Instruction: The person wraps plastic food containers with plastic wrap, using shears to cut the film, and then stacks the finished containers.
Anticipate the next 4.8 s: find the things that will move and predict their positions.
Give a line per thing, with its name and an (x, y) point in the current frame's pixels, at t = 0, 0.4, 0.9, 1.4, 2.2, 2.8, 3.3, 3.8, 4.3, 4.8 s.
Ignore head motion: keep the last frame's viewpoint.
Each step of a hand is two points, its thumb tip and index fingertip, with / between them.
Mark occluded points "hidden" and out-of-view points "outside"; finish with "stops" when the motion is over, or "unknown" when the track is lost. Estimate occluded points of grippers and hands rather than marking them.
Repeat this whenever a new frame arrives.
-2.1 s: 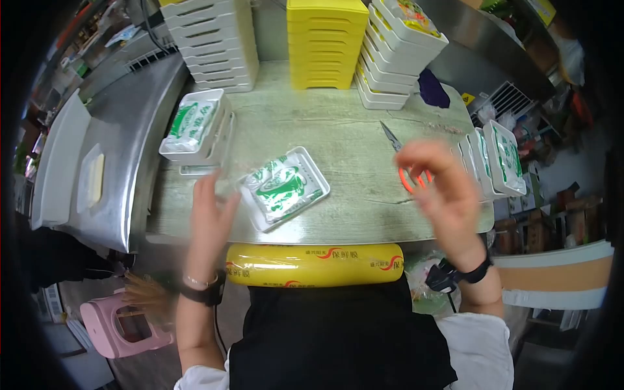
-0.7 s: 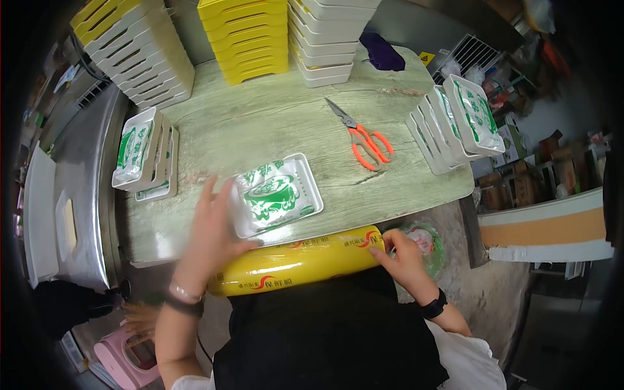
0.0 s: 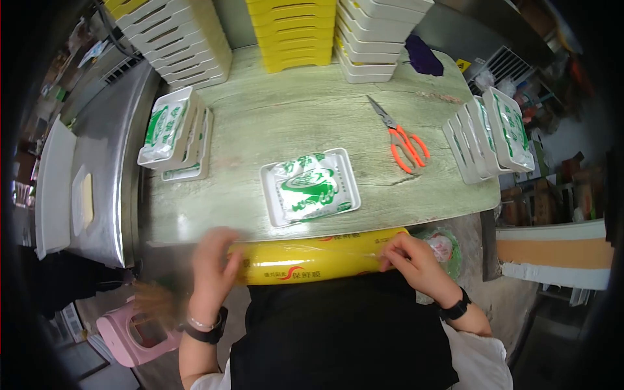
white tray with green-printed packet: (310, 187) (310, 187) (310, 187) (310, 187) (310, 187) (322, 232) (320, 225) (317, 221) (322, 294) (350, 311)
yellow roll of plastic wrap: (320, 257) (320, 256) (313, 256) (327, 261) (335, 258) stops
left hand: (242, 253)/(239, 238) (316, 271)/(314, 262) (280, 295)/(275, 286) (200, 271)/(216, 269) (267, 160)/(265, 171) (262, 206)/(264, 195) (261, 212)/(272, 206) (262, 208)/(277, 209) (209, 247)/(229, 217) (299, 276)/(316, 251)
right hand: (389, 257)/(391, 257) (401, 271)/(403, 272) (386, 262)/(389, 256) (431, 235)/(440, 229) (346, 132)/(347, 141) (367, 187)/(366, 186) (362, 193)/(353, 197) (362, 189)/(353, 200) (360, 217)/(358, 244) (406, 243)/(395, 228)

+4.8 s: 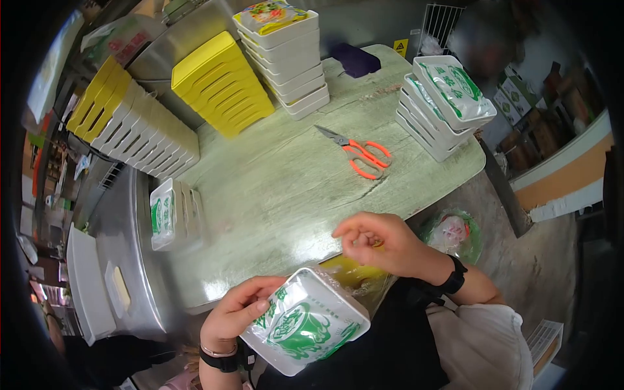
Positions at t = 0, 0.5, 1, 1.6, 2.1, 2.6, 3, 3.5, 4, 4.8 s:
white tray with green-printed packet: (305, 323) (321, 316) (313, 316) (302, 316) (308, 315) (309, 322) (289, 320) (286, 312) (283, 319) (281, 310)
left hand: (270, 303)/(286, 281) (276, 305)/(286, 279) (269, 306)/(278, 279) (261, 304)/(271, 278) (270, 303)/(278, 278) (287, 300)/(309, 259) (288, 290)/(297, 247) (232, 318)/(215, 308) (205, 297)/(205, 294) (216, 306)/(227, 306)
right hand: (348, 255)/(341, 244) (341, 229)/(338, 232) (346, 228)/(345, 245) (344, 228)/(339, 239) (307, 229)/(310, 240) (290, 290)/(289, 306) (307, 253)/(306, 250) (304, 254)/(307, 255) (297, 261)/(302, 259) (300, 254)/(304, 252)

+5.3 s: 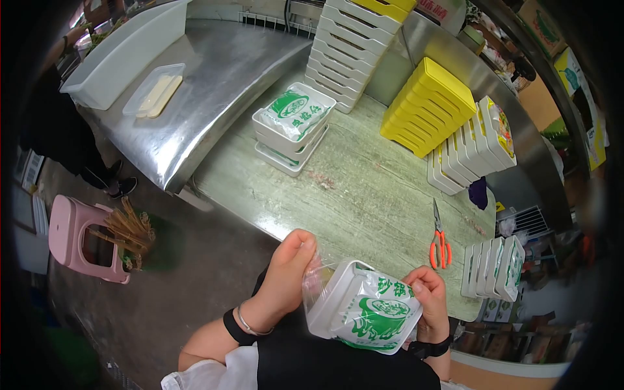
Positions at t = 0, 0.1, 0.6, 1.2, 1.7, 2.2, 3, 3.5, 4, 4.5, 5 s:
white tray with green-printed packet: (366, 307) (364, 307) (358, 313) (372, 297) (368, 293) (405, 239) (414, 227) (427, 209) (376, 182) (356, 183) (333, 295)
orange-handled shears: (439, 234) (439, 234) (439, 234) (439, 234) (441, 235) (435, 246) (391, 314) (298, 277) (378, 250) (355, 237) (355, 237)
left hand: (311, 241)/(314, 248) (315, 245)/(317, 252) (366, 283)/(362, 282) (350, 271)/(350, 238) (344, 262)/(347, 252) (383, 196)/(385, 195) (388, 180)/(397, 189) (387, 159)/(404, 170) (334, 142)/(354, 142) (327, 146)/(344, 149) (314, 247)/(318, 227)
right hand: (413, 284)/(408, 280) (415, 285)/(409, 281) (402, 282)/(395, 283) (403, 274)/(399, 272) (441, 249)/(449, 245) (441, 264)/(448, 251) (406, 336)/(413, 305) (312, 300)/(314, 269) (397, 261)/(391, 242) (419, 251)/(414, 247) (415, 267)/(413, 263)

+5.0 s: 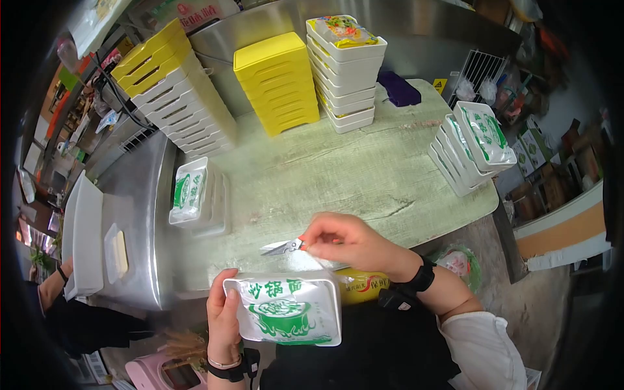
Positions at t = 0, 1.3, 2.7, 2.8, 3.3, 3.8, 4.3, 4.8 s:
white tray with green-printed packet: (284, 310) (295, 284) (345, 211) (348, 209) (370, 292) (368, 317) (489, 122) (496, 127)
left hand: (233, 290)/(233, 271) (246, 274)/(247, 259) (261, 288)/(262, 279) (261, 287)/(262, 282) (271, 283)/(277, 279) (317, 272)/(323, 271) (241, 263)/(241, 262) (215, 255)/(210, 248)
right hand: (312, 253)/(311, 249) (294, 227)/(274, 238) (334, 181)/(332, 197) (338, 181)/(335, 197) (331, 258)/(331, 267) (327, 283)/(324, 285) (526, 124)/(515, 121) (526, 125)/(513, 131)

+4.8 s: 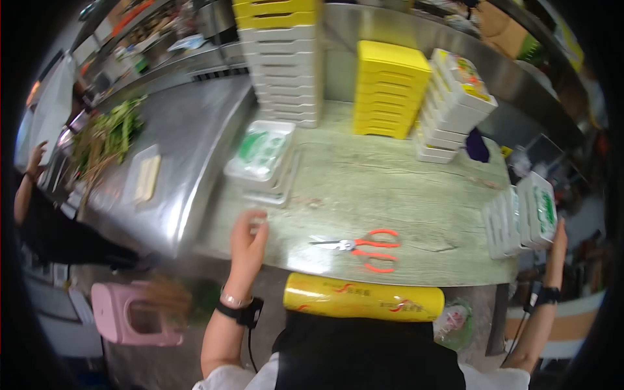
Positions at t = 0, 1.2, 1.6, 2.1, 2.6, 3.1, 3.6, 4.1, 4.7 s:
white tray with green-printed packet: (260, 151) (250, 150) (367, 245) stops
orange-handled shears: (357, 247) (378, 231) (440, 208) (444, 213) stops
left hand: (266, 225)/(263, 216) (246, 185)/(212, 151) (340, 273)/(351, 220) (285, 276)/(283, 267) (339, 297)/(340, 286) (371, 332)/(374, 323) (310, 311)/(313, 308) (311, 319)/(309, 318) (323, 208)/(313, 217)
right hand: (562, 218)/(550, 219) (392, 249)/(386, 226) (442, 230)/(450, 208) (432, 304)/(439, 287) (417, 303)/(421, 301) (422, 322)/(427, 312) (419, 317)/(423, 315) (462, 308)/(469, 302) (398, 192)/(399, 199)

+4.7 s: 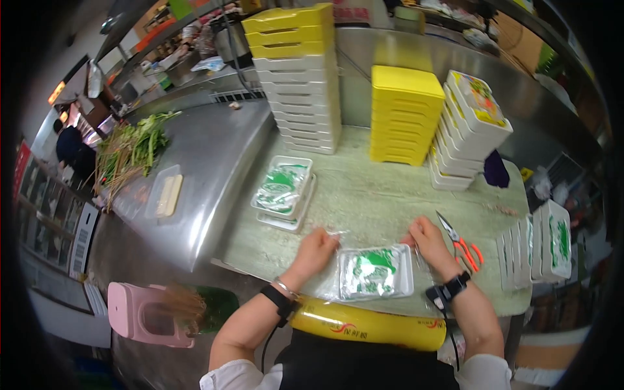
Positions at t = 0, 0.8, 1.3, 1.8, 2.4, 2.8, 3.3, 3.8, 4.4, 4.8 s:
white tray with green-printed packet: (375, 272) (385, 299) (384, 304) (382, 307) (377, 320) (365, 348) (363, 352) (366, 354) (363, 349) (362, 348)
left hand: (336, 238)/(327, 246) (351, 260)/(353, 254) (348, 278)/(358, 277) (353, 279)/(354, 281) (332, 282)/(343, 300) (350, 297)/(364, 285) (363, 332)/(377, 319) (364, 337)/(376, 320) (358, 331)/(371, 313) (358, 329)/(369, 312)
right hand: (412, 225)/(413, 231) (420, 266)/(419, 262) (422, 286)/(416, 286) (429, 290)/(420, 288) (425, 291)/(410, 301) (413, 317)/(418, 335) (433, 334)/(437, 320) (447, 291)/(442, 292) (452, 299)/(445, 302) (432, 314)/(423, 316)

